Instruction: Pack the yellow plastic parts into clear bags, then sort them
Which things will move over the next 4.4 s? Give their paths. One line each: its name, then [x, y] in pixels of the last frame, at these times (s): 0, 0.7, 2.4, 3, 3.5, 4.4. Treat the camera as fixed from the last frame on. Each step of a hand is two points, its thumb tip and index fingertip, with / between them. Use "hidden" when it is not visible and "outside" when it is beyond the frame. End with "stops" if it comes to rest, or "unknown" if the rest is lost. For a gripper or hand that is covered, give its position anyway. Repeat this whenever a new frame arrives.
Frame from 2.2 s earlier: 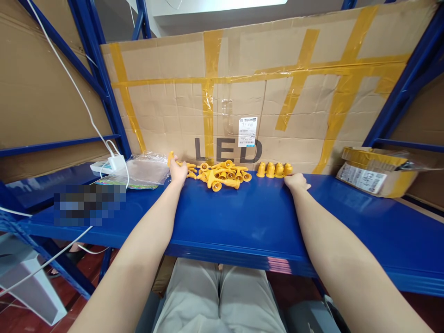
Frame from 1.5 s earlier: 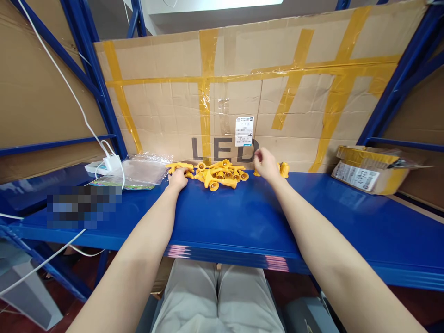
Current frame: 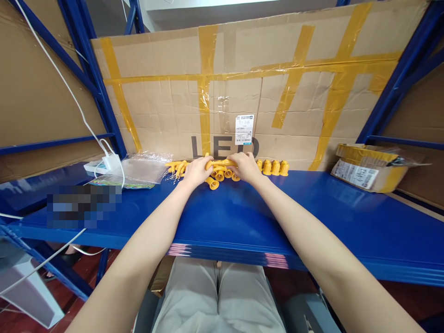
yellow plastic Y-shaped piece: [210, 163] [211, 164] hidden [172, 162] [174, 165] hidden
yellow plastic bell-shaped cap: [230, 163] [229, 161] [261, 173] stops
right hand: [230, 165]/[227, 162] [235, 156]/[227, 157] [257, 174]/[261, 173] [257, 173]/[263, 171] [239, 169]/[238, 170] [218, 174]/[212, 170]

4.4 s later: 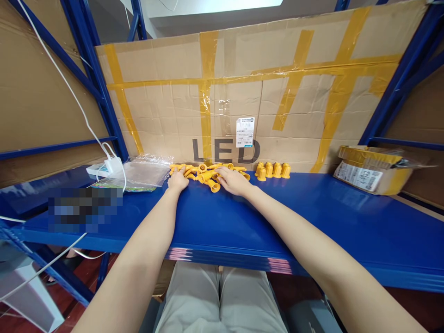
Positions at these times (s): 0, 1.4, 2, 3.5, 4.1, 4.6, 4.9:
yellow plastic Y-shaped piece: [217, 173] [205, 165] [210, 167] [179, 151] [176, 160] [176, 165] [174, 169]
yellow plastic bell-shaped cap: hidden [221, 171] [228, 167] [278, 177] [274, 176] [272, 173] [270, 175]
left hand: [186, 179]/[185, 166] [202, 167]/[208, 160] [212, 170]/[213, 164] [185, 165]/[188, 153] [181, 172]/[181, 162] [181, 176]/[182, 168] [183, 172]/[183, 170]
right hand: [219, 177]/[213, 173] [214, 171]/[208, 165] [228, 168]/[225, 164] [275, 172]/[278, 171] [270, 173]/[275, 173] [269, 175]/[271, 169] [273, 168]/[274, 164]

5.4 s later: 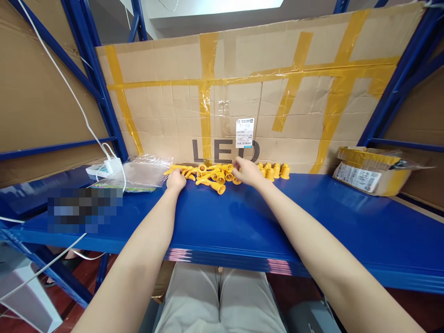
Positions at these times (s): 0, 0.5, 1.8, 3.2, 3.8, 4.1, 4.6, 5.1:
yellow plastic Y-shaped piece: [205, 181] [203, 184] [213, 170] [215, 176] [215, 175] [213, 174] [211, 167] [202, 170]
yellow plastic bell-shaped cap: [220, 189] [219, 187] [231, 172] [231, 179] [232, 174] [231, 175] [229, 173] [234, 171]
left hand: [183, 174]/[184, 172] [183, 173]/[180, 170] [214, 173]/[215, 162] [216, 180]/[218, 173] [219, 179]/[218, 173] [215, 176]/[216, 170] [212, 172]/[215, 167] [204, 169]/[208, 165]
right hand: [234, 169]/[232, 168] [218, 189]/[220, 186] [230, 176]/[230, 171] [232, 181]/[230, 180] [238, 173]/[231, 170] [230, 177]/[229, 174] [230, 175]/[227, 172] [242, 169]/[231, 167]

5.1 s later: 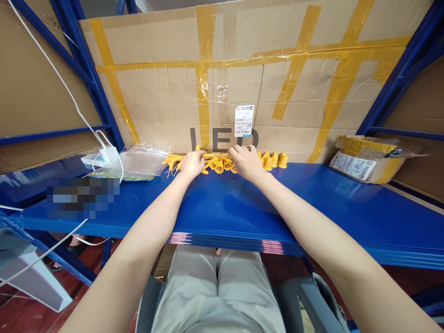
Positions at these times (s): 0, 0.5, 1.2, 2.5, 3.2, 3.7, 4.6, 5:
yellow plastic Y-shaped piece: [200, 158] [182, 139] [171, 159] [170, 159] hidden hidden hidden hidden
yellow plastic bell-shaped cap: [232, 160] [232, 161] [232, 160] [293, 149] [279, 164] stops
yellow plastic Y-shaped piece: hidden hidden hidden [201, 169] [201, 169] [201, 169] [204, 165] [222, 154]
left hand: [202, 158]/[206, 154] [189, 155]/[191, 141] [184, 166]/[183, 162] [186, 166]/[182, 161] [184, 165]/[182, 162] [185, 160]/[186, 157] [210, 173]/[206, 170] [220, 169]/[219, 165]
right hand: [240, 157]/[230, 155] [235, 161]/[231, 159] [233, 163]/[230, 159] [289, 150]/[294, 148] [277, 164]/[282, 162] [278, 157]/[281, 155] [254, 154]/[251, 152] [239, 157]/[232, 144]

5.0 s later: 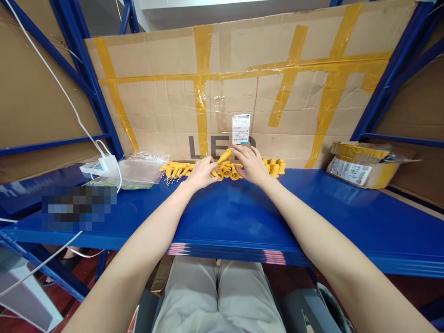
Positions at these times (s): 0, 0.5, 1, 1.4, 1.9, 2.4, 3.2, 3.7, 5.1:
yellow plastic Y-shaped piece: [220, 162] [220, 163] [217, 163] [216, 166] [217, 169] [215, 171] [215, 170] [212, 169] [169, 166]
yellow plastic bell-shaped cap: [229, 154] [231, 162] [230, 164] [232, 164] [231, 168] [231, 166] [231, 166] [228, 169] [246, 149]
left hand: [218, 176]/[217, 173] [222, 170]/[227, 159] [216, 168]/[218, 158] [219, 169]/[219, 165] [218, 173]/[217, 167] [222, 177]/[220, 180] [215, 176]/[216, 172] [210, 173]/[213, 171] [184, 174]/[174, 161]
right hand: [237, 164]/[229, 151] [238, 163]/[229, 162] [232, 167]/[225, 164] [237, 162]/[230, 164] [232, 171]/[229, 169] [238, 164]/[231, 164] [232, 168]/[229, 166] [228, 172]/[227, 169] [249, 153]/[245, 146]

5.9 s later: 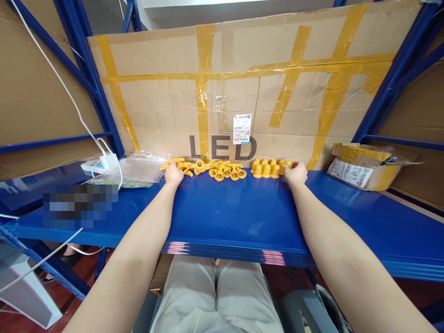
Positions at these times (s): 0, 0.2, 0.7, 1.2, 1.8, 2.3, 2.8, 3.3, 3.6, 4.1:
yellow plastic part with cap: [199, 166] [199, 166] [199, 166] [199, 166] [199, 166] [199, 162] [210, 144] [224, 150] [216, 161] [219, 162]
left hand: [180, 172]/[179, 162] [181, 173]/[180, 162] [180, 171]/[180, 165] [182, 168]/[183, 162] [196, 172]/[198, 165] [194, 167]/[202, 159] [202, 157]/[212, 139] [220, 163]/[231, 153] [210, 161]/[217, 154] [214, 165]/[216, 158]
right hand: [285, 167]/[288, 165] [285, 172]/[285, 169] [280, 174]/[285, 170] [278, 175]/[285, 174] [287, 171]/[291, 167] [288, 169]/[291, 165] [255, 144]/[252, 145] [229, 155]/[231, 154] [219, 166]/[220, 163] [236, 161]/[229, 161]

